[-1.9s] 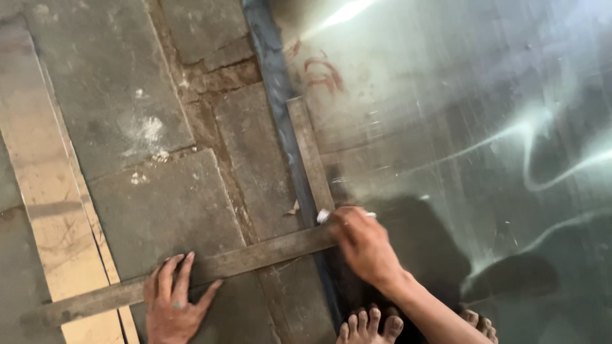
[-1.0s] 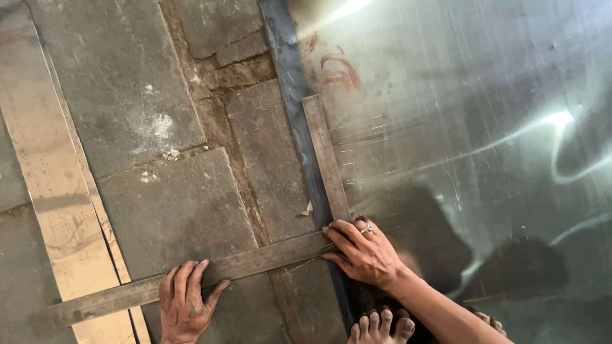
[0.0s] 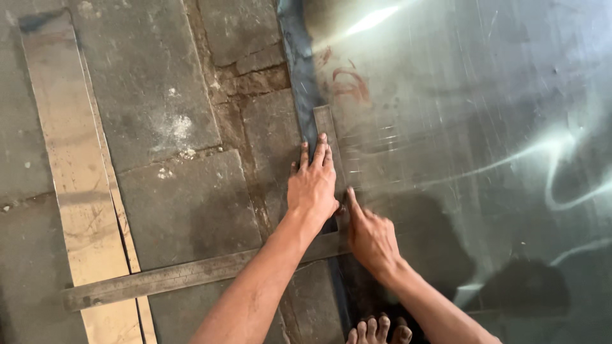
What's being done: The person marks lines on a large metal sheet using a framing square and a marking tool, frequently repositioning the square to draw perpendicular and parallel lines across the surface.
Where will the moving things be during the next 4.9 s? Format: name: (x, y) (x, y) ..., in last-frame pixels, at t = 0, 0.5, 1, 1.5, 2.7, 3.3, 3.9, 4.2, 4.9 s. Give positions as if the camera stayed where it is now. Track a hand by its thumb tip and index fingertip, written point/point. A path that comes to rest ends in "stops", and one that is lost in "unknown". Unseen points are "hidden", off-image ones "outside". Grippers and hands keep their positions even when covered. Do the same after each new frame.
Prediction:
steel L-shaped framing square: (244, 263) (246, 280) (237, 286) (235, 284) (225, 285) (228, 302) (343, 251) (394, 229) (393, 234)
white chalk marking stick: hidden hidden (335, 260) (340, 263) hidden hidden (398, 232) (455, 219) (459, 226)
left hand: (335, 208)/(326, 146) (335, 219)/(315, 170) (220, 305)/(199, 283) (221, 304)/(201, 281) (319, 241)/(301, 166) (306, 252)/(290, 197) (262, 301)/(251, 262) (291, 266)/(275, 240) (292, 267)/(276, 242)
right hand: (352, 216)/(351, 180) (367, 219)/(364, 205) (301, 285)/(300, 259) (301, 285)/(304, 257) (341, 216)/(344, 189) (350, 244)/(346, 218) (372, 262)/(372, 230) (429, 233)/(432, 204) (423, 240)/(416, 214)

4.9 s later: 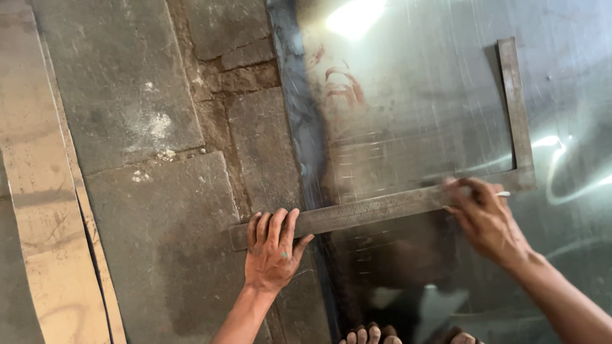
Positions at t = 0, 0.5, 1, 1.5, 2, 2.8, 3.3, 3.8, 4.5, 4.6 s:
steel L-shaped framing square: (421, 201) (434, 189) (412, 207) (471, 174) (448, 124) (420, 118) (414, 119) (412, 119) (418, 118) (419, 117)
white chalk marking stick: (488, 193) (381, 173) (481, 174) (499, 141) (523, 99) hidden hidden (358, 149) (383, 149) (381, 146)
left hand: (311, 235)/(294, 208) (306, 233)/(291, 207) (303, 256)/(289, 229) (328, 186)/(304, 200) (290, 111)/(277, 135) (281, 104)/(274, 122) (277, 109)/(273, 131) stops
right hand: (447, 208)/(442, 181) (378, 198)/(362, 187) (459, 207)/(465, 177) (515, 180)/(527, 142) (496, 133)/(523, 98) (549, 203)/(530, 173) (374, 205)/(373, 190) (358, 157)/(360, 147) (384, 158)/(383, 150) (381, 148)/(381, 139)

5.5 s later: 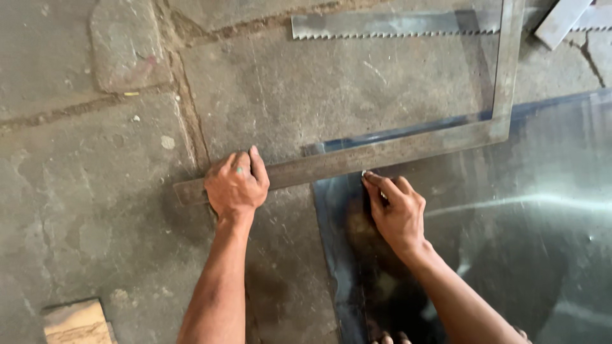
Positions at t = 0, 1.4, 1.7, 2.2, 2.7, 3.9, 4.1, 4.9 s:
steel L-shaped framing square: (387, 153) (392, 198) (390, 195) (386, 196) (385, 190) (389, 179) (386, 195) (260, 255)
white chalk marking stick: (368, 177) hidden (335, 223) (342, 219) (349, 215) hidden hidden (377, 222)
left hand: (254, 148)/(248, 167) (261, 187)/(257, 204) (260, 184)/(256, 202) (260, 186)/(256, 202) (257, 179)/(252, 198) (253, 184)/(249, 204) (253, 193)/(248, 209) (256, 276)/(236, 248)
right hand: (368, 180)/(367, 172) (342, 274)/(342, 262) (335, 229)/(335, 219) (334, 233)/(335, 228) (350, 219)/(349, 209) (363, 253)/(367, 246) (375, 266)/(385, 240) (334, 250)/(337, 222)

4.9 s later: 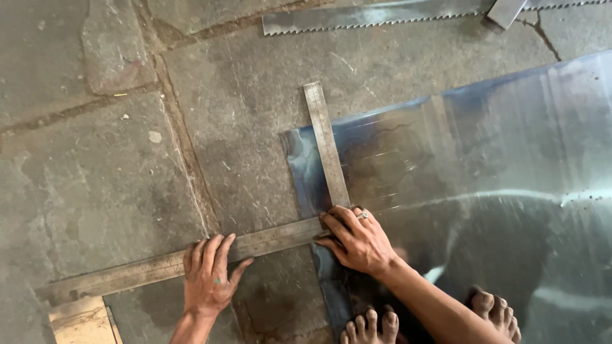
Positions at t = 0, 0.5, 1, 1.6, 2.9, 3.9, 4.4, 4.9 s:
steel L-shaped framing square: (251, 246) (248, 246) (249, 247) (256, 237) (241, 249) (238, 251) (238, 263) (220, 260)
white chalk marking stick: (362, 216) (356, 210) (388, 211) hidden (351, 221) hidden hidden (313, 231)
left hand: (249, 264)/(230, 237) (250, 265)/(228, 239) (300, 234)/(277, 197) (356, 210)/(343, 137) (251, 262)/(231, 236) (328, 218)/(317, 146) (326, 221)/(306, 162) (236, 270)/(217, 244)
right hand: (320, 242)/(323, 216) (316, 237)/(318, 210) (360, 214)/(364, 184) (366, 180)/(361, 149) (310, 246)/(313, 219) (345, 164)/(343, 139) (361, 203)/(360, 187) (278, 263)/(278, 229)

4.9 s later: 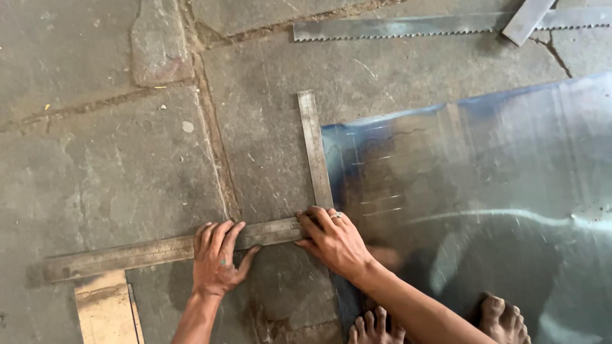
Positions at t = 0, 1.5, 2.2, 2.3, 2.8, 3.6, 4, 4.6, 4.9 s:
steel L-shaped framing square: (244, 237) (243, 237) (242, 249) (249, 235) (329, 209) (433, 160) (432, 162) (416, 173) (397, 181)
white chalk marking stick: (336, 216) (367, 216) (396, 207) (400, 205) (422, 198) (507, 159) (437, 138) (477, 163) hidden
left hand: (256, 250)/(241, 223) (332, 197)/(316, 131) (317, 212)/(309, 157) (268, 225)/(268, 184) (237, 239)/(238, 196) (309, 187)/(294, 161) (307, 190)/(294, 163) (302, 209)/(285, 184) (301, 221)/(285, 196)
right hand: (299, 243)/(302, 211) (334, 228)/(332, 204) (361, 204)/(355, 184) (383, 201)/(382, 183) (375, 229)/(382, 195) (453, 174)/(468, 147) (408, 160)/(397, 153) (446, 190)/(454, 153) (442, 182)/(452, 147)

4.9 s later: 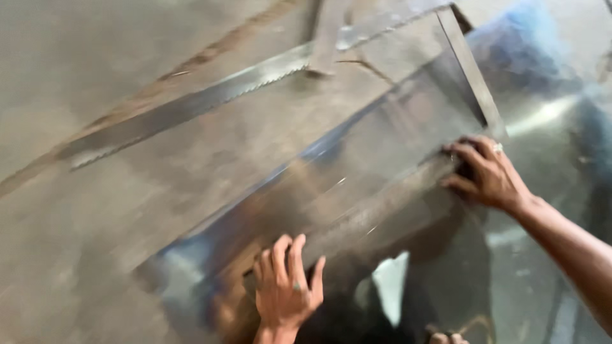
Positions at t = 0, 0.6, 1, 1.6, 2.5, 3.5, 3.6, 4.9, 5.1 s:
steel L-shaped framing square: (406, 191) (351, 165) (368, 184) (348, 187) (370, 166) (380, 167) (383, 173) (388, 168) (392, 170)
white chalk marking stick: hidden hidden hidden (458, 176) (457, 279) hidden hidden (414, 182) hidden
left hand: (321, 256)/(299, 232) (254, 202)/(237, 180) (250, 177)/(235, 152) (209, 236)/(196, 200) (327, 197)/(319, 172) (331, 199)/(327, 169) (331, 202)/(327, 173) stops
right hand: (447, 181)/(449, 146) (390, 169)/(409, 131) (387, 191)/(403, 154) (399, 189)/(420, 150) (446, 288)/(434, 263) (444, 177)/(444, 173) (442, 178)/(443, 178) (416, 190)/(415, 181) (424, 243)/(421, 236)

